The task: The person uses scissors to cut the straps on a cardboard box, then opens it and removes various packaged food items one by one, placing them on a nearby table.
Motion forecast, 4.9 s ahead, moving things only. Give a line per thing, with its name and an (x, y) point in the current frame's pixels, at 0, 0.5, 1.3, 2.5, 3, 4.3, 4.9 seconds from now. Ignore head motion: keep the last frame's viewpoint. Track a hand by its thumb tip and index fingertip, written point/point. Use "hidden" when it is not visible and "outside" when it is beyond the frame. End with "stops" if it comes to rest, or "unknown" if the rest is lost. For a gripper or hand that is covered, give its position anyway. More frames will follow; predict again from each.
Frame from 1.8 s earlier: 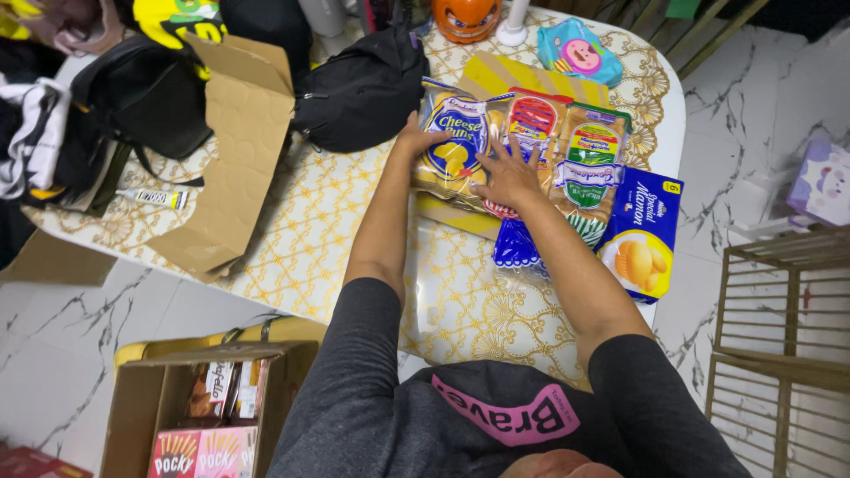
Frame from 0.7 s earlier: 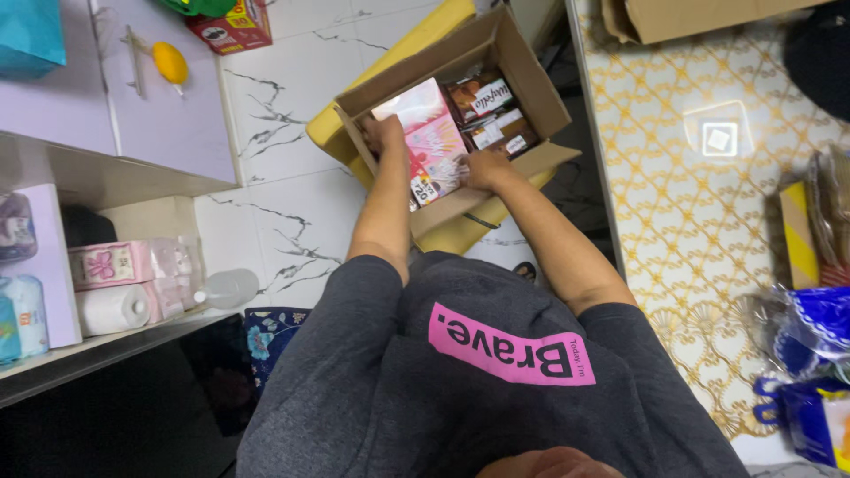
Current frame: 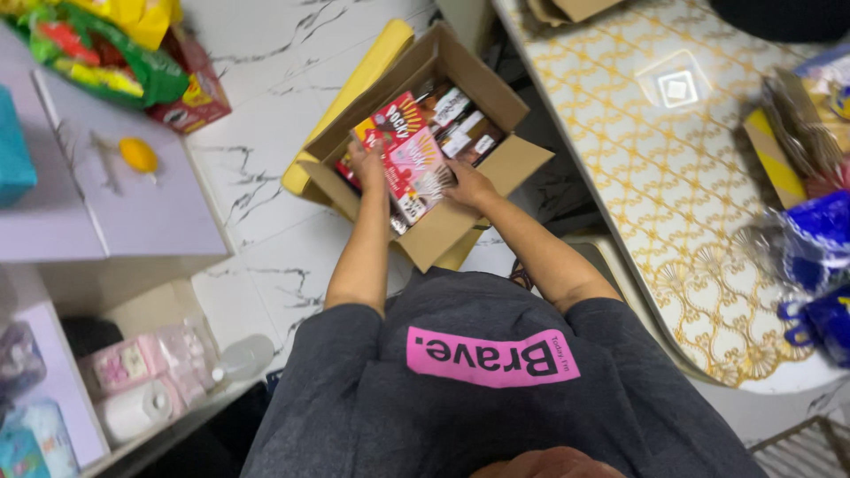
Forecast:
red and pink Pocky multipack: (404, 157) (530, 68) (623, 80) (647, 69) stops
wafer stick jar with red lid: hidden (452, 149) (452, 149) (396, 161) (390, 158) (746, 99) (710, 91)
left hand: (381, 134)/(367, 130) (514, 26)/(502, 3) (579, 90)/(577, 90) (395, 168)/(361, 174) (385, 163)/(379, 158) (762, 132)/(810, 66) (705, 93)/(696, 99)
right hand: (442, 191)/(447, 158) (568, 136)/(568, 115) (612, 122)/(609, 115) (432, 182)/(430, 164) (409, 156)/(417, 140) (738, 142)/(727, 144) (757, 124)/(727, 126)

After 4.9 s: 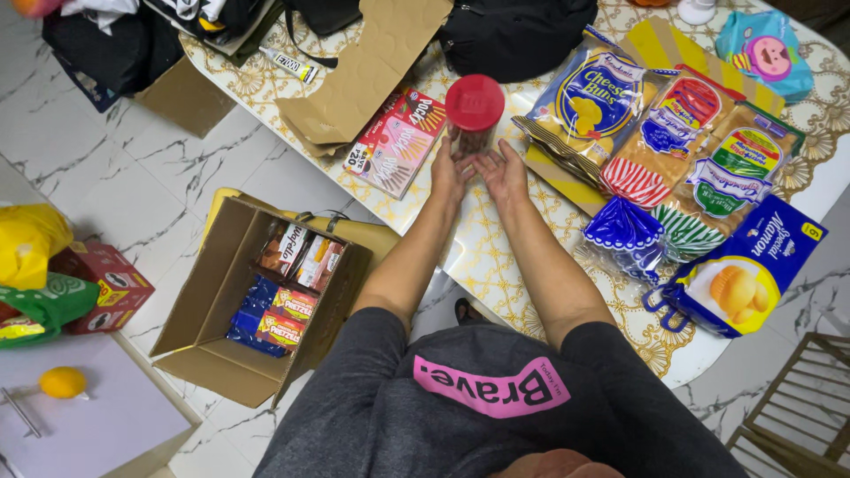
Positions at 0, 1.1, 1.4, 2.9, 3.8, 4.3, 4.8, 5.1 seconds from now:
wafer stick jar with red lid: (473, 117) (515, 80) stops
pair of red and yellow pretzel packs: (287, 317) (300, 324) (302, 319) (278, 279) (499, 170) (442, 131) (420, 132) (399, 145)
left hand: (444, 136)/(453, 136) (289, 320)/(272, 321) (298, 323)/(278, 319) (248, 277)/(236, 273) (492, 184)/(471, 164) (431, 142)/(419, 130) (393, 139)/(378, 124) (249, 240)/(240, 236)
right hand: (503, 137)/(493, 143) (320, 311)/(324, 298) (328, 303)/(331, 294) (313, 261)/(307, 260) (502, 184)/(506, 171) (439, 156)/(450, 135) (421, 153)/(436, 126) (334, 219)/(327, 196)

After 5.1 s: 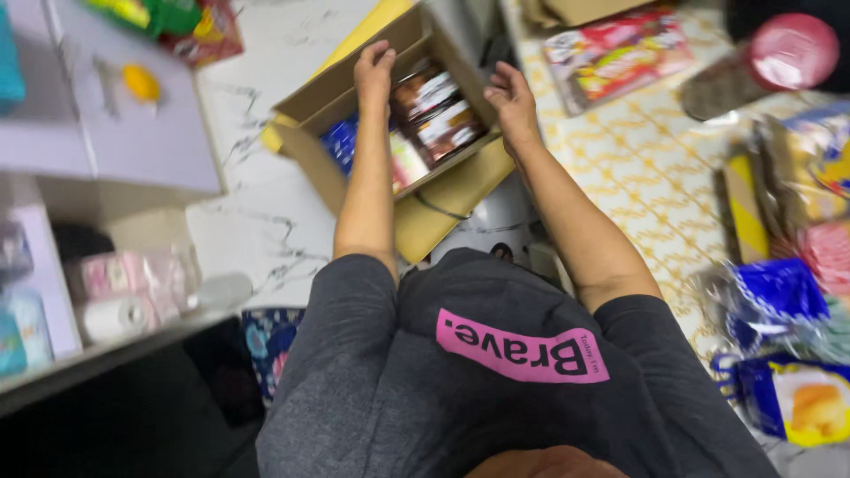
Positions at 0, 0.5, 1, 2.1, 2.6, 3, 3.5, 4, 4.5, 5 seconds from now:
red and yellow pretzel pack: (394, 163) (379, 159) (381, 150) (651, 73) (661, 64) (661, 64) (661, 64) (661, 64) hidden hidden
red and yellow pretzel pack: (406, 159) (406, 159) (406, 159) (406, 159) (415, 163) (422, 166) (417, 156) (456, 78) (694, 42) (682, 38)
left hand: (393, 49)/(387, 39) (387, 169)/(373, 175) (387, 154)/(379, 155) (642, 60)/(642, 43) (514, 3)/outside (407, 138)/(407, 141) (417, 157)/(411, 168) (447, 77)/(444, 71) (686, 78)/(692, 34) (681, 83)/(693, 28)
right hand: (488, 94)/(498, 64) (402, 191)/(408, 186) (400, 159)/(410, 130) (635, 90)/(657, 77) (588, 59)/(634, 26) (417, 151)/(416, 134) (425, 158)/(427, 139) (483, 95)/(487, 77) (707, 53)/(695, 35) (683, 68)/(686, 62)

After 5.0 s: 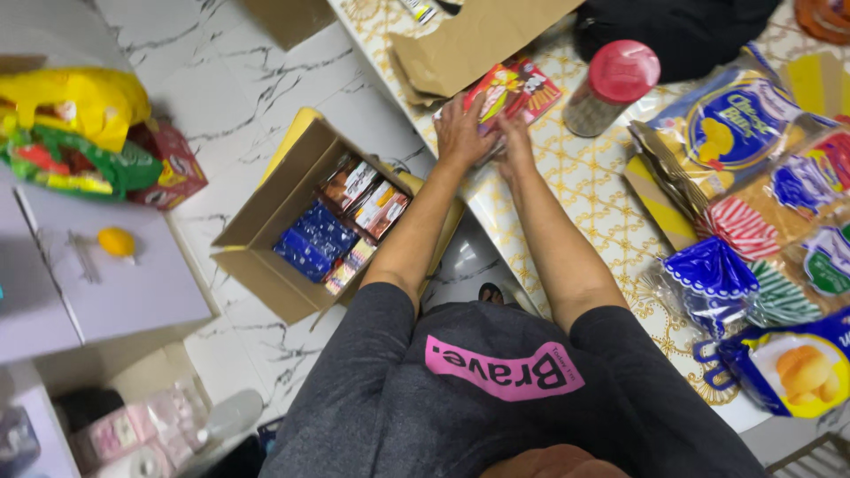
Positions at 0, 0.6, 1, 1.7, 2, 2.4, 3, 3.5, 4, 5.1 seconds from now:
brown Wafello wafer pack: (379, 208) (377, 225) (390, 212) (366, 187) (408, 180) (538, 165) (544, 165) (511, 172) (511, 172) hidden
brown Wafello wafer pack: (349, 183) (349, 183) (349, 183) (349, 183) (349, 183) (349, 183) (349, 183) (349, 183) (365, 189) (550, 161)
left hand: (498, 133)/(482, 94) (328, 217)/(332, 216) (369, 212)/(367, 213) (342, 183)/(332, 175) (393, 160)/(389, 143) (518, 184)/(503, 166) (522, 184)/(516, 173) (341, 174)/(337, 173) (351, 203)/(334, 192) (521, 170)/(514, 156)
right hand: (503, 119)/(511, 111) (367, 213)/(368, 186) (391, 214)/(395, 191) (378, 204)/(376, 156) (421, 198)/(418, 164) (537, 182)/(539, 174) (525, 191)/(545, 177) (385, 180)/(388, 164) (360, 197)/(357, 200) (548, 183)/(563, 174)

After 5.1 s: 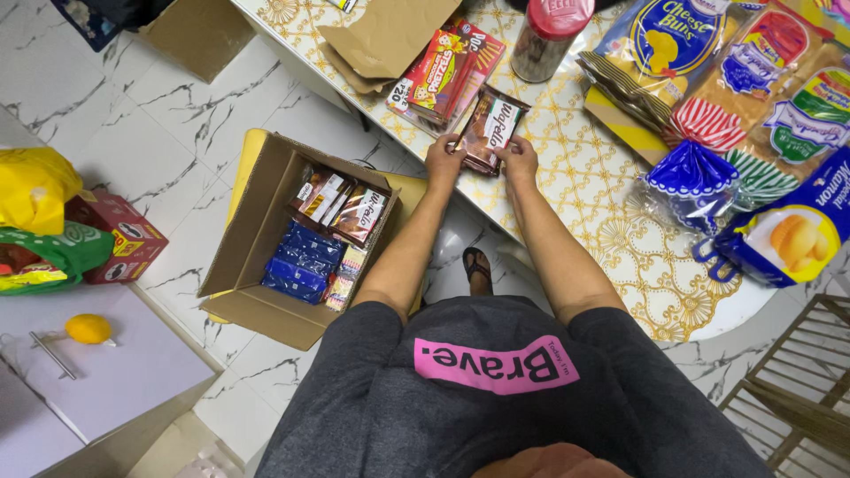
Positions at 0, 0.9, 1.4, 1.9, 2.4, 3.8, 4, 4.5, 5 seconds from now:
brown Wafello wafer pack: (490, 129) (454, 147) (454, 147) (454, 147) (454, 147) hidden hidden hidden hidden
brown Wafello wafer pack: (360, 214) (360, 214) (366, 228) (368, 217) (335, 212) (483, 118) (509, 109) stops
brown Wafello wafer pack: (320, 197) (320, 197) (320, 197) (320, 197) (320, 197) (320, 197) (320, 197) (337, 204) (369, 172)
left hand: (466, 146)/(455, 133) (322, 202)/(314, 193) (346, 239)/(345, 245) (362, 228)/(350, 232) (315, 222)/(307, 216) (360, 178)/(351, 165) (303, 210)/(292, 206) (340, 236)/(322, 202) (338, 196)/(351, 184)
right hand: (496, 150)/(509, 136) (398, 193)/(402, 163) (369, 224)/(372, 211) (371, 222)/(374, 207) (358, 218)/(357, 181) (449, 136)/(465, 106) (363, 190)/(359, 171) (355, 212)/(353, 207) (382, 183)/(376, 172)

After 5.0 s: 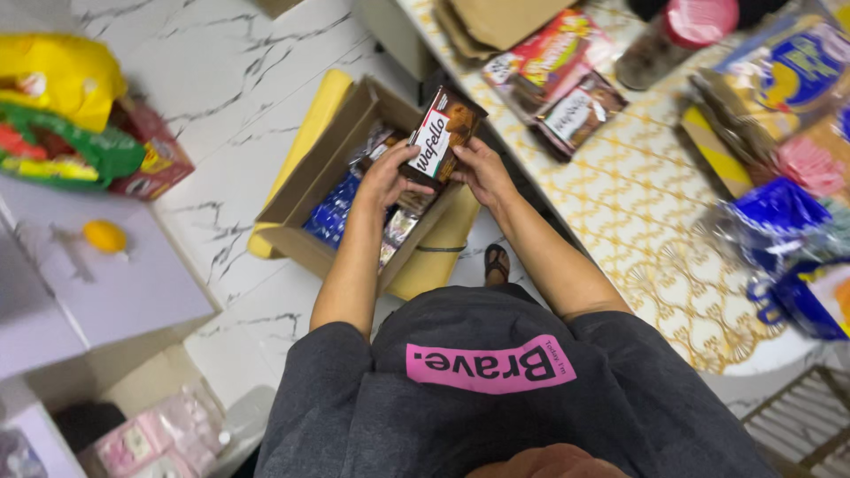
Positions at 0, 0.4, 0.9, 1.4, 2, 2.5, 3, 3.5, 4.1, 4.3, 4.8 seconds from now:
brown Wafello wafer pack: (441, 135) (574, 117) (574, 117) (602, 103) (602, 103) (602, 103) (602, 103) hidden hidden hidden hidden
brown Wafello wafer pack: hidden (399, 156) (399, 156) (399, 156) (407, 167) (438, 127) (599, 100) (603, 100) (623, 94) stops
brown Wafello wafer pack: hidden hidden hidden hidden hidden hidden (436, 144) (436, 144) (429, 155) (428, 154) (453, 119)
left hand: (416, 148)/(427, 141) (561, 133)/(558, 129) (539, 137)/(535, 144) (386, 163)/(382, 164) (407, 196)/(392, 166) (415, 146)/(420, 139) (570, 115)/(562, 108) (519, 118)/(506, 99) (436, 186)/(414, 152) (429, 184)/(415, 156) (427, 134)/(429, 130)
right hand: (458, 148)/(453, 136) (601, 122)/(603, 116) (590, 122)/(626, 100) (425, 155)/(423, 142) (434, 160)/(431, 154) (458, 132)/(454, 126) (609, 106)/(618, 101) (604, 97)/(639, 77) (443, 160)/(448, 152) (442, 155)/(447, 148) (474, 129)/(472, 115)

